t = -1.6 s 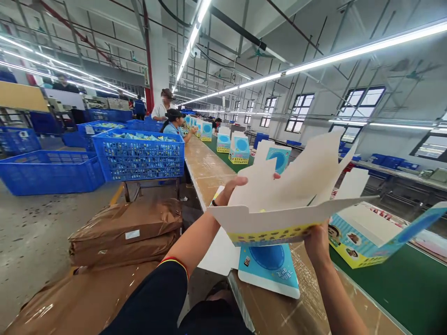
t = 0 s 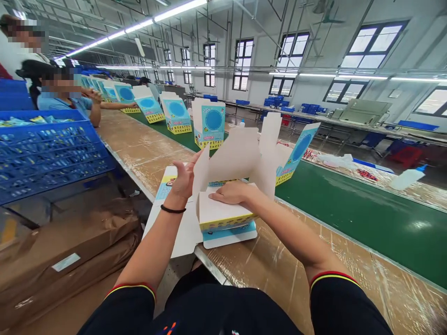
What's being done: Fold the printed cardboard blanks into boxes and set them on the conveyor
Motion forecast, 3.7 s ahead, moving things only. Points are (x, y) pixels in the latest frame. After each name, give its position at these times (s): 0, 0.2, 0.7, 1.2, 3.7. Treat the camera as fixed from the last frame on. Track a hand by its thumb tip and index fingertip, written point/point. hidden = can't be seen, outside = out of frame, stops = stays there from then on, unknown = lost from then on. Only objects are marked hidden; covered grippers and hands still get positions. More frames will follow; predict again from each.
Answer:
blue and yellow printed cardboard box: (230, 191) (231, 190) (233, 189) (233, 196) (322, 196)
blue and yellow printed cardboard box: (178, 223) (178, 223) (178, 223) (178, 223) (210, 208)
left hand: (178, 154)/(207, 152) (216, 163)/(207, 149) (212, 173)/(207, 156) (211, 170)/(216, 173) (173, 198)/(164, 196)
right hand: (208, 196)/(217, 201) (206, 198)/(215, 200) (265, 149)/(263, 138) (245, 168)/(242, 171) unknown

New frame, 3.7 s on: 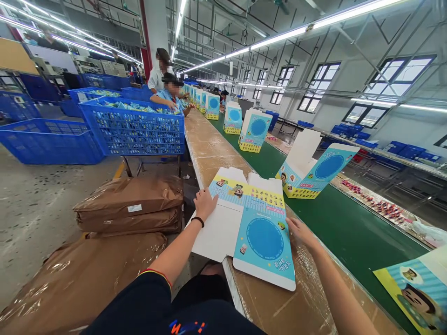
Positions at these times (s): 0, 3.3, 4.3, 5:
blue and yellow printed cardboard box: (243, 221) (260, 211) (257, 211) (252, 214)

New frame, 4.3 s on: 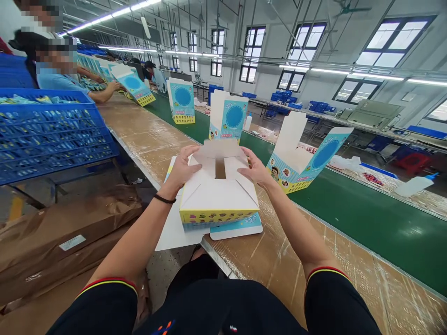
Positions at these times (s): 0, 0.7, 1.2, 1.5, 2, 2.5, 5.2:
blue and yellow printed cardboard box: (219, 186) (219, 192) (213, 198) (285, 173) (384, 203) (330, 180) (330, 180)
blue and yellow printed cardboard box: (192, 231) (192, 231) (192, 231) (192, 231) (192, 231) (206, 200) (243, 189)
right hand: (235, 171)/(235, 152) (223, 172)/(226, 154) (241, 178)/(242, 181) (339, 182)/(345, 166) (368, 199)/(364, 194) (273, 180)/(273, 183) (253, 168)/(253, 174)

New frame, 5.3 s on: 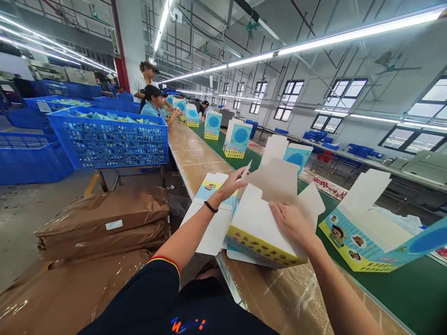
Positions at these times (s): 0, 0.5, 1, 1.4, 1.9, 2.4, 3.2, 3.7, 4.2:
blue and yellow printed cardboard box: (269, 216) (267, 215) (264, 213) (264, 219) (263, 219) (258, 222) (343, 241) outside outside
left hand: (251, 182)/(254, 172) (258, 196)/(251, 182) (251, 192)/(252, 179) (251, 194)/(250, 195) (257, 199)/(256, 184) (244, 191)/(245, 182) (207, 190)/(204, 181) (203, 198)/(195, 193) unknown
right hand: (270, 203)/(271, 217) (259, 210)/(260, 217) (290, 197)/(296, 183) (277, 199)/(272, 195) (275, 192)/(278, 184) (280, 233)/(279, 239) (378, 262)/(386, 261) outside (340, 242)/(336, 243)

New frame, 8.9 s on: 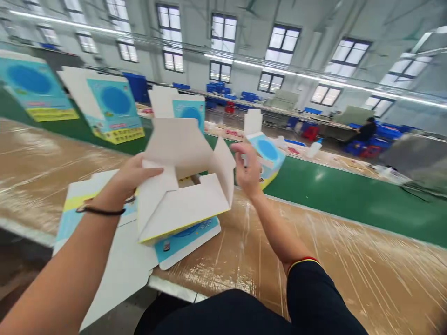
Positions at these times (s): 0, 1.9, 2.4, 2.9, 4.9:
blue and yellow printed cardboard box: hidden (175, 208) (316, 146) (315, 170) hidden
blue and yellow printed cardboard box: (136, 244) (136, 244) (136, 244) (141, 221) (146, 126)
right hand: (228, 154)/(220, 147) (226, 172)/(227, 162) (311, 154)/(310, 151) (299, 163)/(298, 161) (217, 149)/(219, 120)

